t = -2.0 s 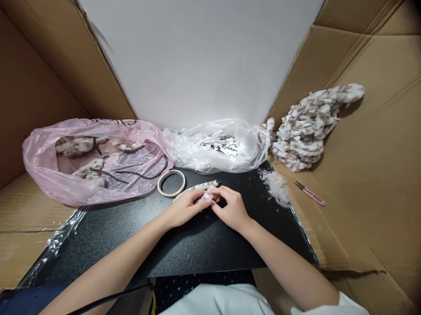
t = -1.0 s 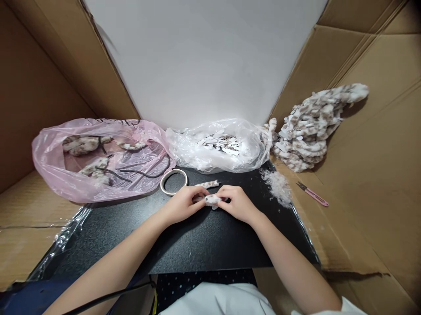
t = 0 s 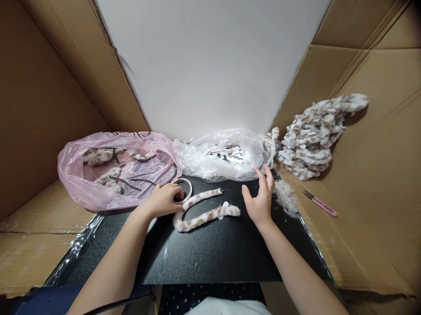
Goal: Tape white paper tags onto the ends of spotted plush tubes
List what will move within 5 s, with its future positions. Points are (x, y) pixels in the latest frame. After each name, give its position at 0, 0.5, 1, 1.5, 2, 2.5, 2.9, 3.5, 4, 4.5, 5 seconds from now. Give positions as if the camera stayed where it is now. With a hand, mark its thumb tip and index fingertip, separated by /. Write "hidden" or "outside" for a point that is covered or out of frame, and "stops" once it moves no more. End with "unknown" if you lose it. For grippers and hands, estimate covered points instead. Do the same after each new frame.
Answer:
spotted plush tube: (197, 219) (197, 219) (197, 219) (197, 219) (197, 219) (197, 219) (197, 219) (197, 219) (197, 219) (209, 211) (206, 211)
roll of white tape: (181, 190) (206, 193) (209, 195) (210, 193) (208, 186) (201, 181) (188, 183) (191, 185) (148, 158) (172, 186) (172, 186)
strip of white tape: hidden hidden hidden hidden (225, 207) (219, 214) (218, 196) (202, 191) (238, 230) (257, 185) (262, 175)
left hand: (182, 203)/(182, 200) (209, 207)/(207, 207) (215, 213)/(212, 213) (206, 211)/(202, 210) (198, 201)/(199, 199) (198, 194)/(196, 194) (184, 188)/(184, 194) (194, 188)/(190, 196) (158, 157)/(156, 167) (210, 207)/(203, 199) (220, 216)/(217, 214)
right hand: (247, 185)/(253, 169) (219, 204)/(222, 197) (220, 201)/(223, 205) (221, 214)/(227, 221) (235, 213)/(236, 219) (237, 230)/(236, 234) (237, 198)/(247, 204) (202, 190)/(210, 197) (231, 206)/(234, 214) (242, 212)/(263, 181) (234, 197)/(257, 170)

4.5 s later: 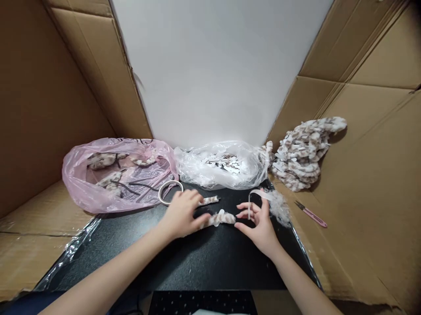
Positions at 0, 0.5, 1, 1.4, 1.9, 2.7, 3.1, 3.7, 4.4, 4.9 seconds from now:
spotted plush tube: (205, 219) (204, 216) (211, 225) (213, 221) (214, 223) (210, 218) (205, 218) (203, 216) stops
strip of white tape: (252, 194) (257, 185) (261, 183) (262, 184) (262, 185) (260, 187) (251, 193) (251, 188) (239, 194) (239, 194)
left hand: (206, 214)/(201, 206) (215, 223)/(213, 221) (229, 227)/(224, 229) (233, 216)/(228, 219) (234, 216)/(228, 220) (230, 214)/(226, 218) (227, 218)/(218, 229) (225, 210)/(223, 221) (225, 212)/(221, 227) (225, 213)/(222, 226)
right hand: (237, 220)/(257, 191) (230, 204)/(252, 180) (237, 204)/(263, 182) (238, 204)/(264, 182) (236, 205)/(261, 183) (235, 208)/(260, 184) (225, 219)/(251, 190) (234, 209)/(261, 189) (227, 218)/(248, 192) (248, 206)/(250, 195)

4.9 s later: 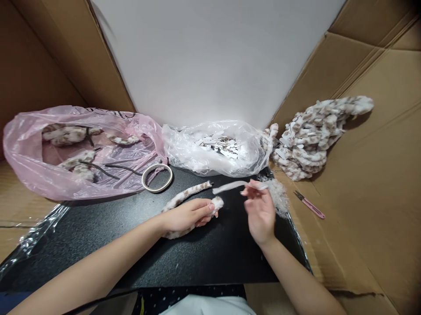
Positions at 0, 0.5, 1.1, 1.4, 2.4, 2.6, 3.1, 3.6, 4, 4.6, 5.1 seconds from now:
strip of white tape: (237, 185) (230, 234) (229, 232) (228, 234) (215, 224) (213, 198) (216, 196) (213, 195) (216, 200) (215, 197) (215, 194)
left hand: (219, 205)/(215, 217) (222, 206)/(215, 221) (222, 207)/(218, 224) (221, 204)/(217, 222) (219, 221)/(234, 213) (215, 217)/(225, 217) (213, 214)/(216, 220) (211, 210)/(213, 216) (210, 212)/(220, 209) (211, 208)/(215, 211) (214, 209)/(216, 216)
right hand: (247, 199)/(251, 186) (218, 211)/(219, 225) (216, 210)/(218, 223) (212, 211)/(213, 225) (214, 209)/(216, 217) (210, 205)/(214, 209) (211, 198)/(216, 205) (211, 200)/(211, 204) (208, 198)/(214, 204) (212, 199)/(216, 204) (212, 202)/(215, 205)

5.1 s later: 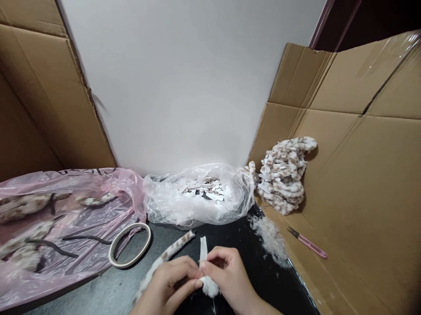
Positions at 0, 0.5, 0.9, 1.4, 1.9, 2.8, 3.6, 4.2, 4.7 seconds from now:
spotted plush tube: (174, 278) (178, 282) (176, 281) (175, 282) (174, 284) (174, 303) (172, 298) (174, 293) (175, 295)
strip of white tape: (203, 255) (202, 256) (203, 253) (205, 255) (205, 251) (205, 313) (199, 302) (202, 294) (205, 266)
left hand: (203, 279)/(206, 288) (199, 278)/(200, 278) (198, 279)/(202, 281) (199, 274)/(201, 281) (202, 274)/(194, 282) (200, 274)/(199, 274) (198, 280)/(188, 277) (198, 304)/outside (201, 308)/outside
right hand: (200, 267)/(204, 271) (198, 267)/(202, 272) (196, 265)/(201, 269) (199, 265)/(203, 268) (202, 271)/(203, 277) (205, 279)/(200, 292) (211, 274)/(208, 252) (199, 267)/outside (198, 282)/(204, 282)

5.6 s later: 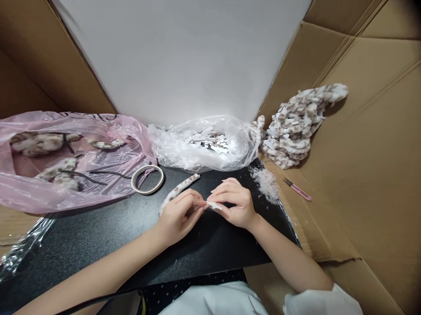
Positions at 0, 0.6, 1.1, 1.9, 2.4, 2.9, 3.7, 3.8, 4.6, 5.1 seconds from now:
strip of white tape: (210, 205) (207, 213) (206, 214) (205, 202) (207, 203) (207, 203) (209, 196) (209, 196) (207, 201) (204, 202)
left hand: (203, 206)/(205, 208) (201, 201)/(208, 201) (209, 204)/(210, 203) (203, 200)/(209, 199) (206, 203)/(210, 203) (209, 203)/(209, 206) (204, 207)/(214, 206) (204, 206)/(212, 206) (205, 205)/(204, 208) (206, 202)/(208, 203)
right hand: (210, 202)/(208, 207) (209, 204)/(204, 209) (208, 205)/(206, 209) (203, 211)/(210, 192) (211, 198)/(210, 200) (209, 199)/(209, 198) (208, 195)/(210, 199) (208, 194)/(209, 199) (207, 196)/(209, 202) (204, 203)/(203, 205)

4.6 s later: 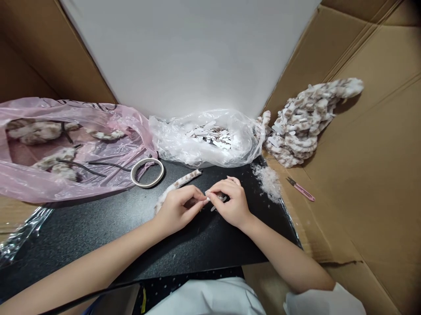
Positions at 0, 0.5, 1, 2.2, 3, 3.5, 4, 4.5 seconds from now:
spotted plush tube: (184, 203) (183, 202) (186, 207) (188, 204) (182, 206) (186, 202) (209, 197) (205, 206)
left hand: (206, 201)/(204, 205) (207, 198)/(209, 199) (207, 196)/(206, 199) (207, 208)/(206, 208) (201, 187)/(198, 200) (193, 192)/(203, 190) (188, 175)/(198, 184) (199, 183)/(198, 176)
right hand: (208, 192)/(209, 198) (204, 199)/(203, 201) (207, 199)/(209, 197) (207, 201)/(213, 197) (213, 183)/(205, 193) (199, 191)/(188, 208) (264, 152)/(253, 151) (211, 185)/(205, 176)

